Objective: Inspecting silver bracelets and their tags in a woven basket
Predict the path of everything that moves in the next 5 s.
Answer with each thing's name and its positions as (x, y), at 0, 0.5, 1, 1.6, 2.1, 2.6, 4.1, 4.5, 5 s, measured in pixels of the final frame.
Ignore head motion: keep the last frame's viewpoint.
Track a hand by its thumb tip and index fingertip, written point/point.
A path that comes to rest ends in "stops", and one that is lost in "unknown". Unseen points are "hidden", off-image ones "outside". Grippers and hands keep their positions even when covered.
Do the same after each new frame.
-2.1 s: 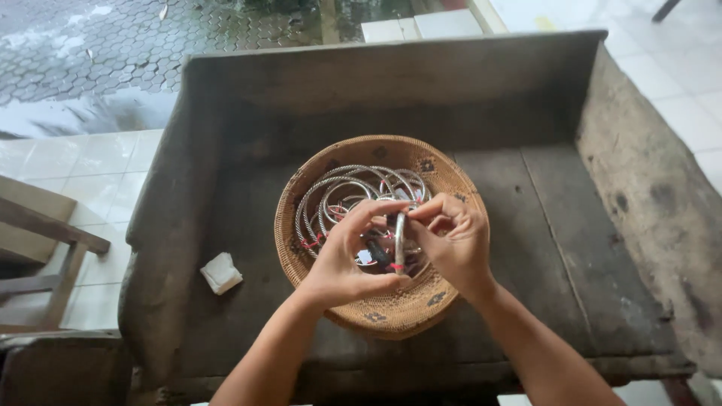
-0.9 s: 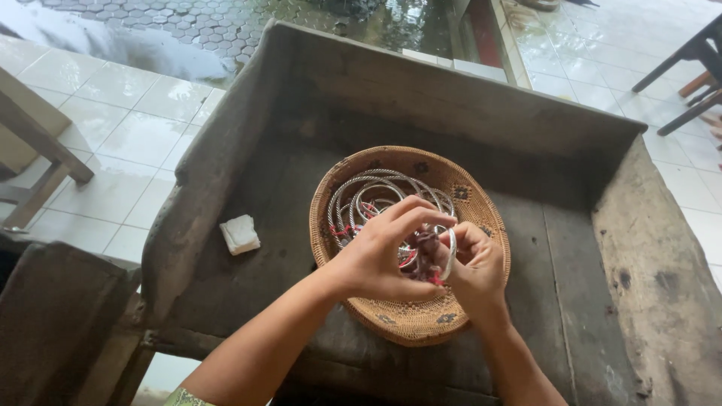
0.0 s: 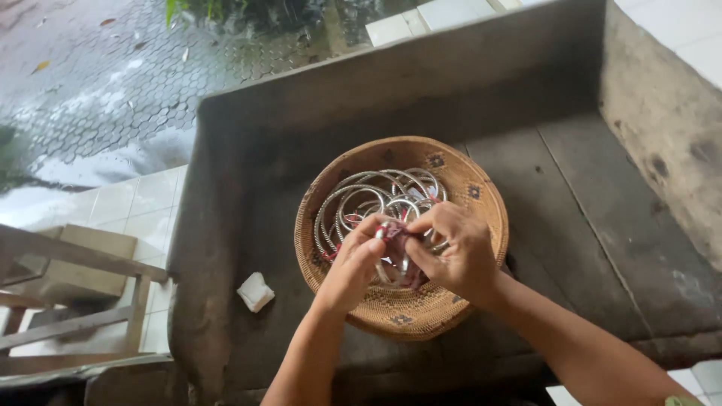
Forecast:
silver bangle with red string and tag: (390, 255) (391, 264) (384, 257) (397, 235) (382, 227) (397, 246) (387, 237) (403, 252) (406, 247)
small maroon polishing cloth: (396, 236) (399, 242) (402, 235) (402, 227) (412, 221) (407, 232) (419, 206) (413, 233) (419, 231)
left hand: (381, 237)/(403, 224) (383, 237)/(407, 243) (360, 218)/(406, 250) (414, 274)/(398, 192) (379, 239)/(379, 193) (401, 261)/(397, 215) (364, 222)/(392, 202) (381, 236)/(411, 211) (401, 269)/(416, 202)
right hand: (406, 236)/(410, 235) (400, 233)/(408, 237) (409, 236)/(412, 231) (407, 233)/(412, 227) (415, 224)/(414, 214) (407, 228)/(410, 226) (428, 214)/(427, 209) (413, 228)/(416, 229) (418, 235)/(423, 236)

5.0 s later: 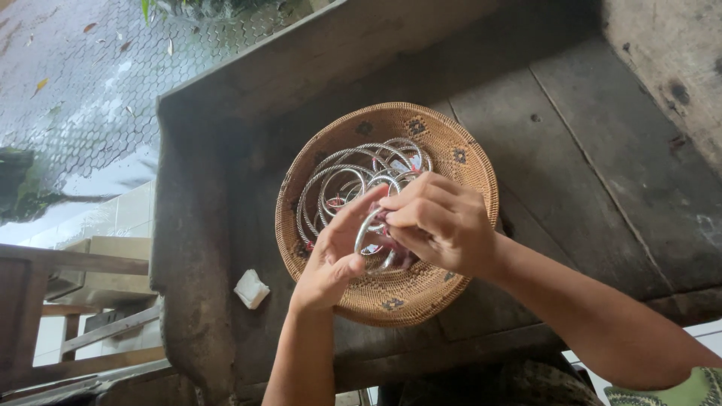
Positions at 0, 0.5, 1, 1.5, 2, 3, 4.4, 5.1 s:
silver bangle with red string and tag: (373, 239) (373, 237) (378, 233) (376, 260) (374, 240) (376, 236) (373, 244) (377, 247)
small maroon polishing cloth: (385, 220) (383, 221) (389, 218) (377, 236) (380, 220) (380, 222) (380, 222) hidden
left hand: (366, 266)/(383, 185) (379, 282)/(378, 193) (402, 279)/(377, 193) (361, 257)/(398, 228) (386, 283)/(382, 213) (405, 263)/(364, 193) (392, 292)/(382, 203) (390, 266)/(374, 207)
right hand: (384, 223)/(389, 225) (383, 213)/(387, 214) (378, 210)/(385, 209) (370, 259)/(377, 252) (380, 218)/(385, 215) (376, 218)/(370, 219) (379, 216)/(387, 212) (364, 248)/(373, 245)

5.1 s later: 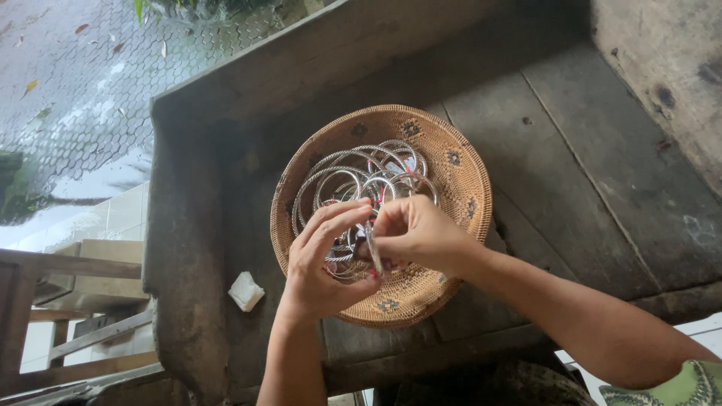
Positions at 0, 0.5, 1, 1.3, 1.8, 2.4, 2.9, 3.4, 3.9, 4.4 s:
silver bangle with red string and tag: (372, 248) (368, 251) (365, 251) (365, 249) (357, 256) (366, 231) (363, 247) (364, 255) (366, 241) (342, 232)
small maroon polishing cloth: hidden hidden (368, 232) (370, 229) (371, 231) (375, 218) (370, 226) (372, 229) (373, 224) (391, 185)
left hand: (386, 267)/(370, 208) (383, 268)/(365, 213) (387, 298)/(364, 211) (376, 297)/(373, 215) (342, 253)/(385, 245) (394, 268)/(340, 187) (394, 289)/(353, 207) (360, 293)/(376, 218) (385, 289)/(368, 207) (337, 258)/(351, 197)
right hand: (359, 249)/(369, 246) (364, 239)/(374, 236) (368, 231)/(375, 233) (375, 228)/(381, 227) (373, 229)/(374, 230) (380, 217)/(383, 216) (371, 231)/(375, 226) (377, 223)/(375, 224) (378, 220)/(377, 221) (396, 191)/(396, 187)

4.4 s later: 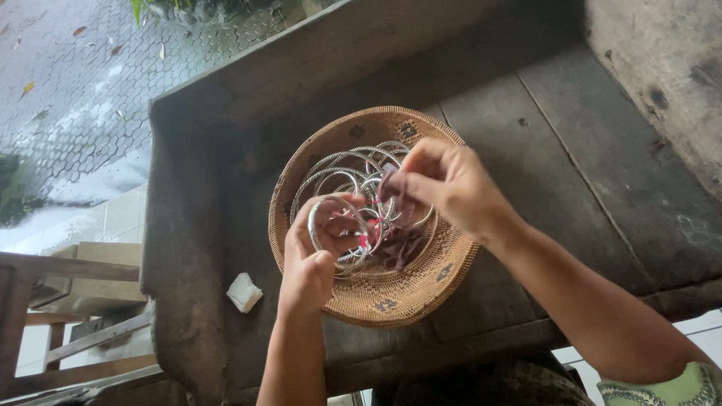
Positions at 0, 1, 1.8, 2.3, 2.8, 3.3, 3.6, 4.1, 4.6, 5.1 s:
silver bangle with red string and tag: (340, 231) (370, 267) (359, 220) (373, 225) (352, 207) (353, 212) (368, 205) (378, 218) (381, 217) (389, 217)
small maroon polishing cloth: (388, 185) (371, 240) (366, 232) (377, 208) (372, 217) (382, 213) (395, 187) (390, 194) (386, 201) (382, 208)
left hand: (335, 257)/(349, 197) (347, 254)/(397, 245) (384, 254)/(353, 188) (388, 237)/(371, 191) (381, 231)/(318, 171) (376, 227)/(327, 180) (345, 223)/(350, 196) (364, 235)/(378, 234) (374, 241)/(386, 248) (389, 252)/(394, 252)
right hand: (394, 191)/(393, 187) (369, 255)/(380, 249) (378, 234)/(369, 226) (375, 218)/(376, 202) (381, 225)/(378, 210) (384, 219)/(383, 202) (397, 195)/(391, 180) (382, 199)/(357, 188) (383, 200)/(365, 191) (377, 203)/(359, 198)

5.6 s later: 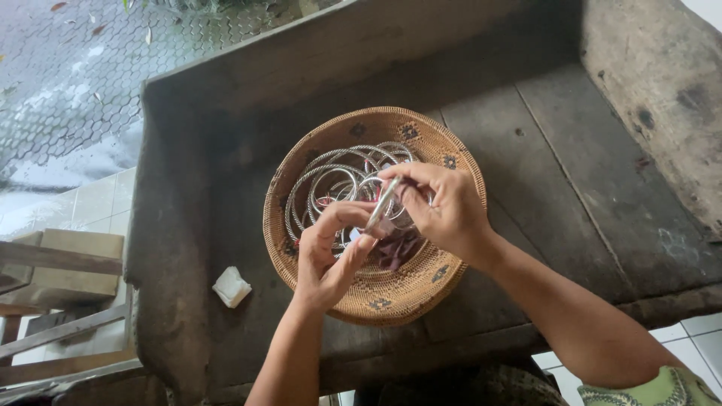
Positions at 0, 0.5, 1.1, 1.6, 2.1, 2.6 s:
silver bangle with red string and tag: (384, 204) (376, 210) (371, 220) (381, 212) (391, 205) hidden
small maroon polishing cloth: (402, 193) (415, 171) hidden hidden (388, 200) hidden
left hand: (373, 236)/(377, 227) (361, 218)/(375, 217) (368, 228)/(376, 232) (372, 230)/(382, 236) (381, 239)/(389, 247) (379, 234)/(387, 253)
right hand: (396, 185)/(382, 179) (416, 172)/(393, 157) (387, 204)/(362, 194) (365, 222)/(356, 206) (394, 195)/(366, 200) (366, 225)/(358, 211)

